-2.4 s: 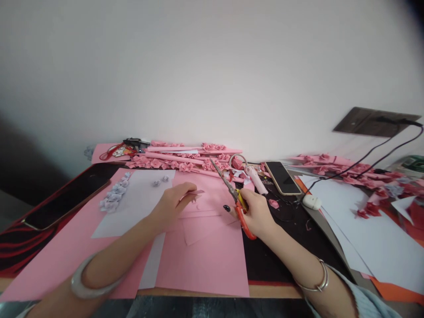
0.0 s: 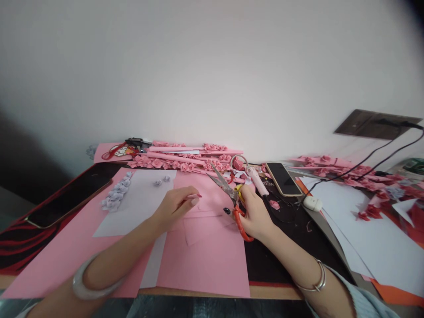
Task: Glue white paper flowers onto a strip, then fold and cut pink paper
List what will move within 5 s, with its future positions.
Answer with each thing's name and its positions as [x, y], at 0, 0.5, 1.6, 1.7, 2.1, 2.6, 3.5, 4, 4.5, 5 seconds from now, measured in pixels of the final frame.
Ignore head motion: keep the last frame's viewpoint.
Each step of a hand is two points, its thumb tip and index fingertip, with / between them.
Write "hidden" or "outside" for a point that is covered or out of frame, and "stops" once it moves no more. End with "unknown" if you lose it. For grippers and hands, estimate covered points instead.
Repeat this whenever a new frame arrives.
orange and yellow handled scissors: [235, 197] [223, 209] [224, 209] [225, 204] [225, 201] [223, 205] [227, 199] [223, 204] stops
right hand: [232, 208]/[239, 203] [228, 222]/[227, 210] [224, 218]/[235, 218] [226, 215]/[237, 216] [229, 215]/[232, 207] [224, 218]/[231, 210] [226, 214]/[232, 205] [224, 217]/[230, 211] [226, 217]/[233, 214] [225, 217]/[235, 216]

